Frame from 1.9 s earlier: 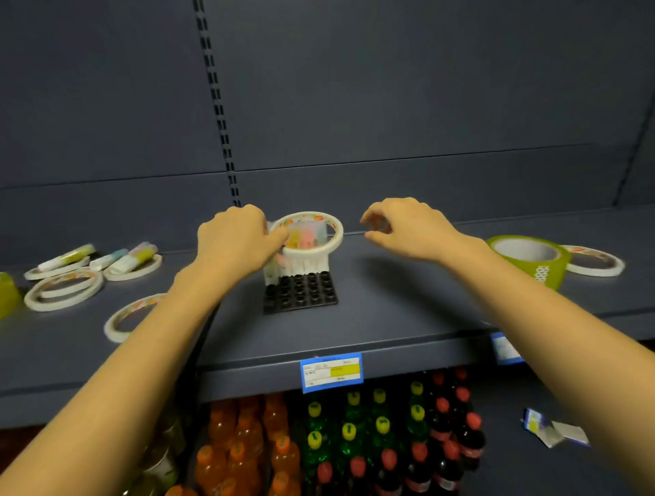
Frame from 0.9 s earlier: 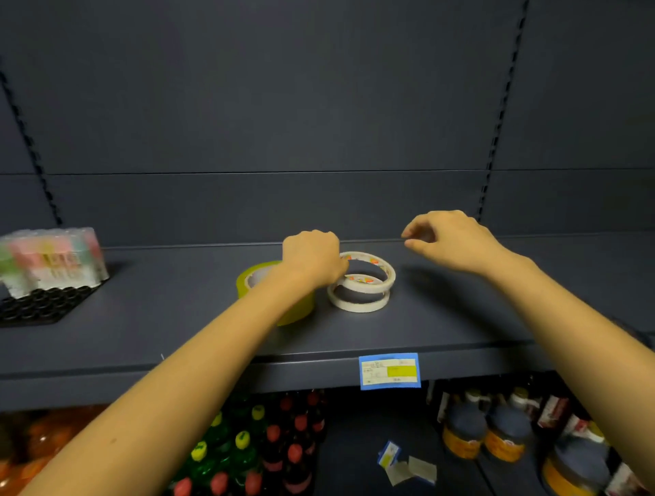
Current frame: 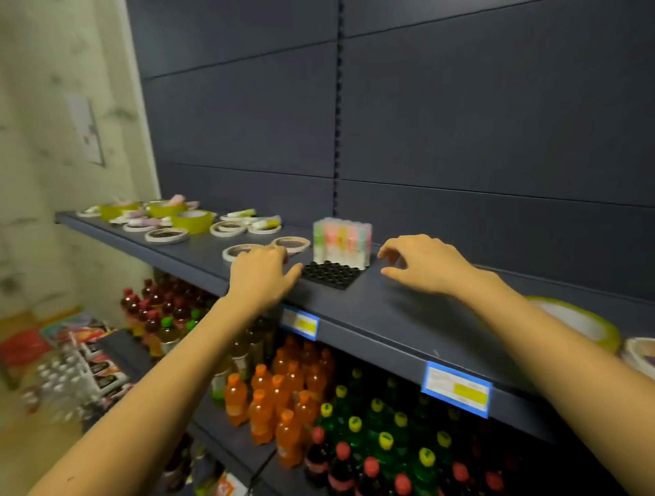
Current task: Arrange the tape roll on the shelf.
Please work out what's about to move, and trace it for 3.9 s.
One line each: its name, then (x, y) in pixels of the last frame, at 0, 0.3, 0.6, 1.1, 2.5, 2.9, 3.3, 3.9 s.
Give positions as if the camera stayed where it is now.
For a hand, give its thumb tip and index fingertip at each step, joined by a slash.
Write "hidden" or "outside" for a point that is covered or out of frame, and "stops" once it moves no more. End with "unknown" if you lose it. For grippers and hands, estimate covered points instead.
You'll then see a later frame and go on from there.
thin white tape roll: (242, 253) (242, 253) (242, 253) (241, 253) (308, 248) (408, 296) (559, 343) outside
thin white tape roll: (291, 244) (291, 244) (291, 244) (294, 247) (347, 296) (500, 397) outside outside
left hand: (301, 259)/(285, 260) (181, 253)/(169, 255) (159, 256)/(149, 258) (236, 245)/(221, 252) (294, 229)/(282, 236) (382, 271)/(358, 279) (513, 305)/(476, 310) (645, 313)/(619, 316)
right hand: (380, 263)/(375, 253) (260, 256)/(263, 246) (236, 253)/(241, 249) (280, 232)/(286, 231) (355, 284)/(368, 306) (552, 394)/(598, 458) outside outside

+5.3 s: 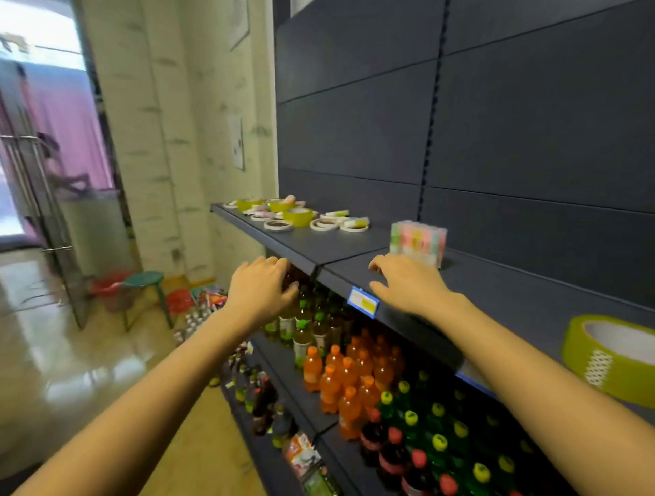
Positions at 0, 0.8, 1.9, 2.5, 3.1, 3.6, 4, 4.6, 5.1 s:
thin white tape roll: (278, 225) (278, 225) (274, 224) (305, 225) (384, 269) (574, 361) outside outside outside
thin white tape roll: (323, 223) (323, 223) (304, 220) (334, 242) (425, 312) outside outside outside outside
left hand: (300, 276)/(287, 268) (249, 238)/(243, 238) (278, 221)/(263, 223) (304, 216)/(297, 222) (379, 252)/(356, 253) (538, 311)/(500, 312) outside outside outside/(639, 293)
right hand: (369, 274)/(368, 258) (288, 235)/(292, 231) (302, 208)/(308, 217) (331, 229)/(327, 245) (425, 296)/(438, 340) outside unknown

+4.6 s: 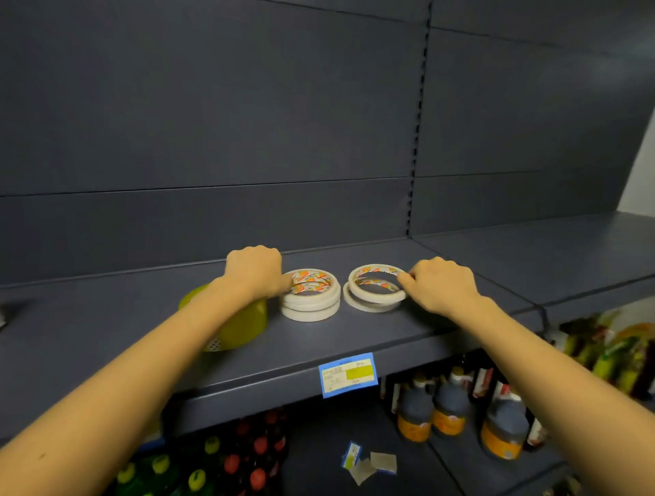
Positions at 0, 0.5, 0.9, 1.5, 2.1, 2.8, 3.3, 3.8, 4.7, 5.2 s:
thin white tape roll: outside outside outside outside outside outside outside outside (70, 476) (304, 331)
wide yellow tape roll: outside outside outside outside outside outside outside outside (12, 374) (139, 335)
left hand: (291, 272)/(268, 280) (223, 260)/(211, 257) outside unknown
right hand: (397, 265)/(417, 286) (329, 244)/(334, 236) (52, 367)/(31, 340) outside outside outside outside outside (159, 412)/outside (348, 305)/(378, 340)

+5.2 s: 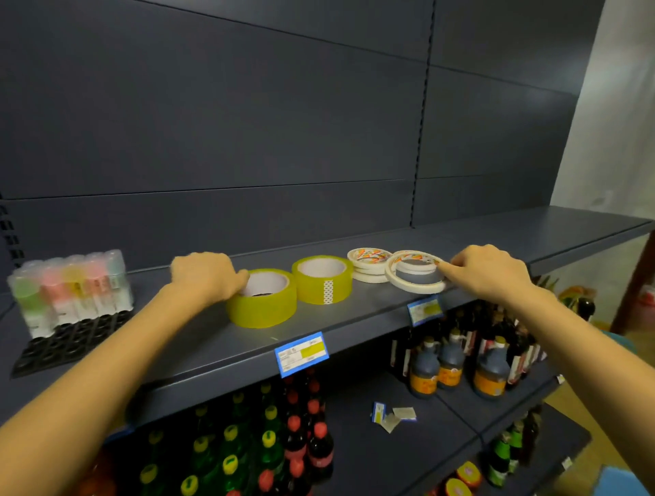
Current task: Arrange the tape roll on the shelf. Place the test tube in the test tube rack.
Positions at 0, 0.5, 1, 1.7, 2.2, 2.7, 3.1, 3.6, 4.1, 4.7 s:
thin white tape roll: (416, 271) (423, 255) stops
left hand: (242, 265)/(219, 268) (319, 226)/(300, 221) (317, 247)/(293, 241) outside unknown
right hand: (436, 256)/(452, 278) (435, 242)/(448, 258) (387, 220)/(392, 223) (54, 403)/(19, 388) outside outside outside outside outside outside

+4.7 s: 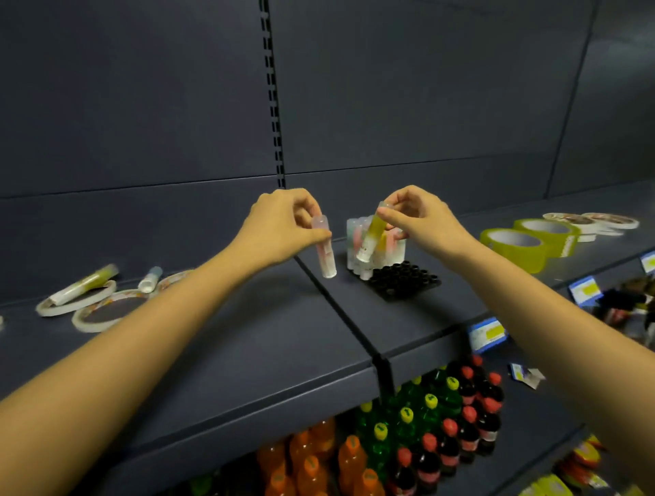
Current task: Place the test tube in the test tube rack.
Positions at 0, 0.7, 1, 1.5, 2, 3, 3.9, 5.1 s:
yellow and white tube: (372, 235) (409, 238) (406, 240) (398, 246) hidden hidden hidden hidden
pink and white tube: (324, 246) (390, 246) stops
yellow and white tube: (84, 284) (84, 284) (84, 284) (84, 284) (84, 284) (84, 284) (134, 235) (411, 242)
blue and white tube: (150, 279) (150, 279) (150, 279) (150, 279) (150, 279) hidden (245, 232) (433, 231)
left hand: (328, 231)/(320, 222) (402, 233)/(389, 224) (388, 238)/(378, 229) (366, 229)/(351, 221) (208, 285)/(192, 280) (34, 286)/(30, 289) (133, 212)/(134, 222) (421, 233)/(404, 223)
right hand: (378, 207)/(383, 206) (407, 221)/(407, 214) (403, 223)/(401, 216) (394, 220)/(387, 220) (290, 237)/(285, 232) (127, 266)/(154, 263) (236, 216)/(251, 211) (424, 216)/(428, 215)

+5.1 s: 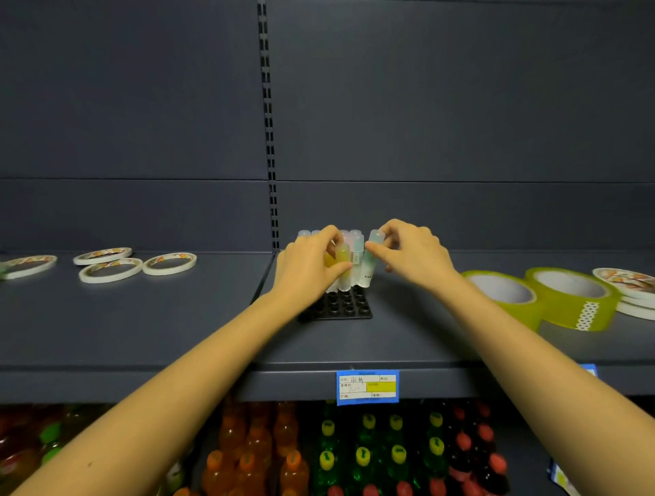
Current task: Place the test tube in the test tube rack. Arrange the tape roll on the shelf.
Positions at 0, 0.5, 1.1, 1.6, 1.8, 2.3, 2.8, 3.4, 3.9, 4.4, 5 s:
blue and white tube: (369, 258) (361, 260) (359, 273) hidden hidden hidden hidden hidden hidden hidden hidden
thin white tape roll: (111, 270) (111, 270) (111, 270) (111, 270) (111, 270) (110, 269) (146, 261) (344, 313) (635, 331) outside (641, 287)
thin white tape roll: (170, 263) (170, 263) (170, 263) (170, 263) (170, 263) (165, 260) (200, 261) (464, 344) outside outside outside
left hand: (354, 258)/(339, 244) (351, 247)/(345, 232) (261, 243)/(256, 236) (94, 265)/(94, 271) (63, 259)/(46, 276) (90, 259)/(78, 266) (134, 250)/(93, 258) (318, 296)/(276, 309) (585, 305)/(550, 320) (623, 254)/(603, 266) (600, 245)/(570, 249)
right hand: (367, 240)/(376, 241) (356, 242)/(364, 235) (327, 223)/(337, 211) (180, 237)/(195, 235) (172, 245)/(203, 252) (176, 246)/(194, 251) (224, 245)/(243, 261) (497, 323)/(554, 367) outside outside outside

